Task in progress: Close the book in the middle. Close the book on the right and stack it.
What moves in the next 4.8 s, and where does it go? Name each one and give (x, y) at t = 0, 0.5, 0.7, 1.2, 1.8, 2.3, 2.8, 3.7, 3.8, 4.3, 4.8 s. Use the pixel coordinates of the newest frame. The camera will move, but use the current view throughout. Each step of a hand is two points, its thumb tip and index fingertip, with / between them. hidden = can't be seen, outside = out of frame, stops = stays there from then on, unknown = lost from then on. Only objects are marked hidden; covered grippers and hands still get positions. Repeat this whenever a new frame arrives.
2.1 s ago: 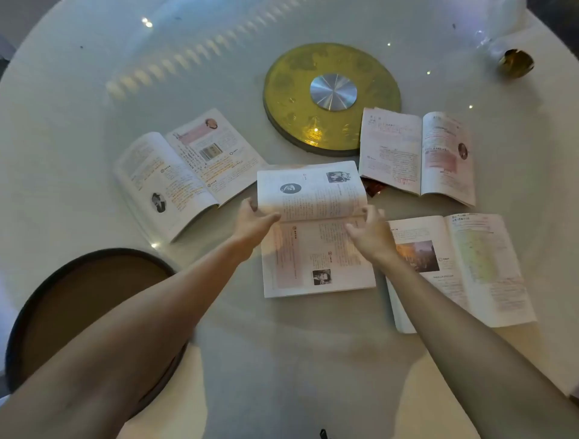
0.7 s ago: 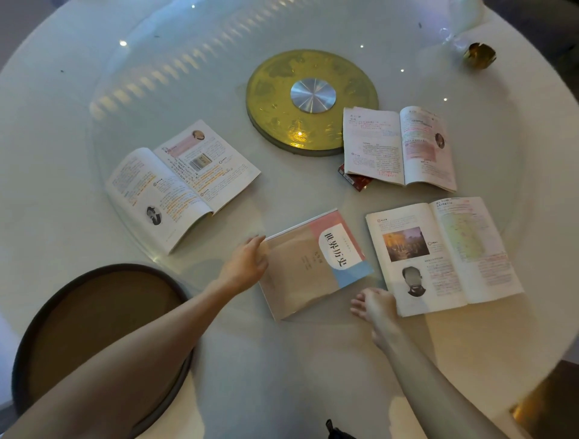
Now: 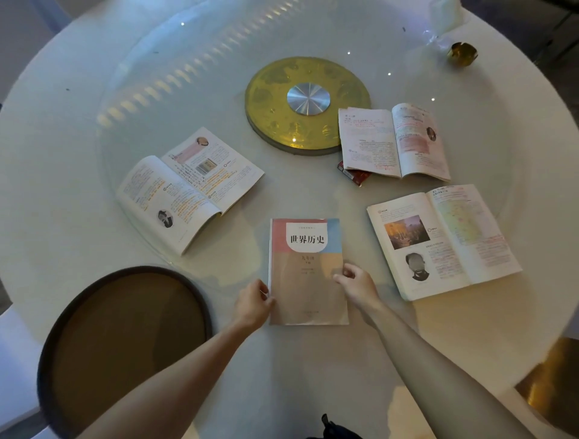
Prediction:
Chinese History textbook with yellow battle cover: (444, 240) (444, 240) (444, 240) (446, 239) (437, 239) (459, 234) (449, 242) (325, 255) (318, 263) (305, 273) (306, 276)
left hand: (270, 297)/(266, 296) (339, 284)/(331, 278) (377, 278)/(360, 272) (416, 256)/(395, 256) (416, 261)/(392, 278) (455, 247)/(451, 238) (478, 276)/(473, 262) (298, 271)/(297, 272) (290, 278)/(289, 279) (275, 288)/(269, 277) (288, 262)/(278, 252)
right hand: (335, 278)/(342, 282) (399, 285)/(400, 278) (449, 278)/(450, 275) (506, 259)/(510, 257) (500, 261)/(500, 261) (511, 263)/(495, 244) (478, 252)/(470, 246) (359, 265)/(354, 258) (349, 272)/(346, 268) (340, 281)/(342, 279) (347, 267)/(352, 269)

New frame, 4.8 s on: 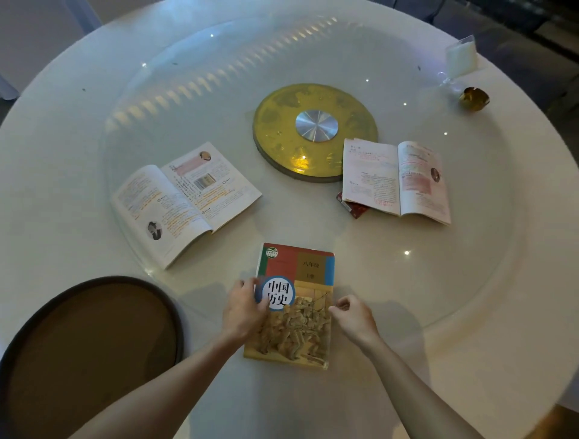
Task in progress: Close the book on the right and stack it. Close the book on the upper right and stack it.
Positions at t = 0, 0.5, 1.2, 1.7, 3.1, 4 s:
World History textbook with blue ship cover: (396, 179) (396, 179) (396, 178) (404, 184) (402, 253) (290, 311)
left hand: (271, 291)/(264, 279) (357, 205)/(343, 204) (357, 182)/(350, 181) (378, 184)/(376, 178) (352, 269)/(351, 273) (254, 325)/(254, 322)
right hand: (332, 304)/(338, 306) (407, 223)/(414, 223) (428, 199)/(430, 208) (422, 209)/(418, 208) (426, 271)/(414, 249) (321, 332)/(326, 329)

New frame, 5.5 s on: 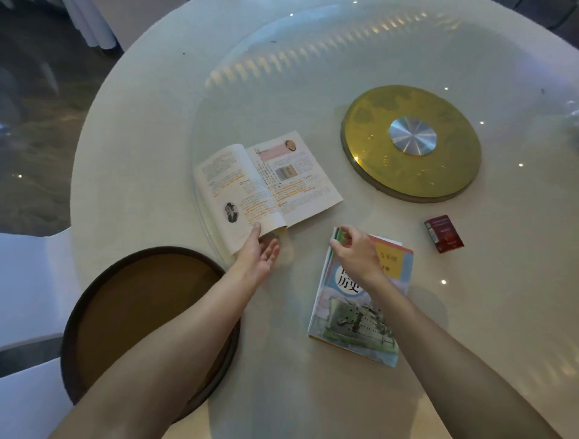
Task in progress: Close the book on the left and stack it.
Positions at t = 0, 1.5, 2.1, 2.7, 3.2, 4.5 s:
Chinese History textbook with horse chariot cover: (266, 188) (268, 246) (272, 244) (355, 258) (364, 291) (363, 291)
left hand: (263, 222)/(267, 231) (236, 279)/(228, 263) (233, 255)/(236, 260) (310, 257)/(318, 260) (325, 307)/(327, 299) (337, 287)/(340, 281)
right hand: (332, 240)/(339, 229) (294, 276)/(286, 283) (290, 282)/(291, 296) (385, 290)/(381, 288) (397, 314)/(395, 316) (405, 303)/(405, 315)

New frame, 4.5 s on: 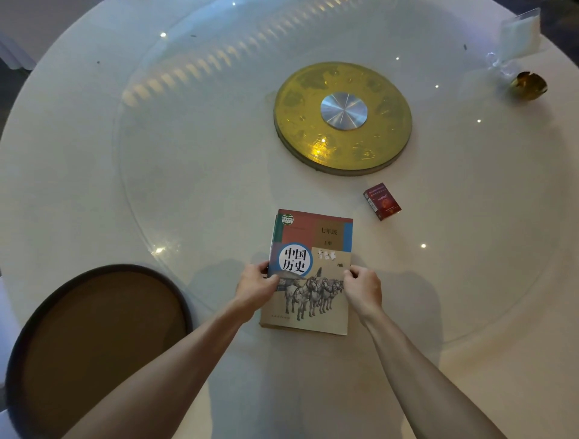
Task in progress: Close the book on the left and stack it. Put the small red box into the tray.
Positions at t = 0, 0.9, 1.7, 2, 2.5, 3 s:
small red box: (382, 201) (383, 201) (326, 202) (234, 239) (124, 329) (124, 342)
left hand: (280, 273)/(284, 266) (368, 189)/(359, 180) (311, 201)/(305, 191) (210, 250)/(204, 238) (101, 343)/(96, 333) (105, 352)/(97, 345)
right hand: (350, 275)/(349, 287) (383, 213)/(397, 200) (340, 202)/(343, 201) (240, 240)/(244, 236) (133, 326)/(144, 314) (129, 338)/(142, 323)

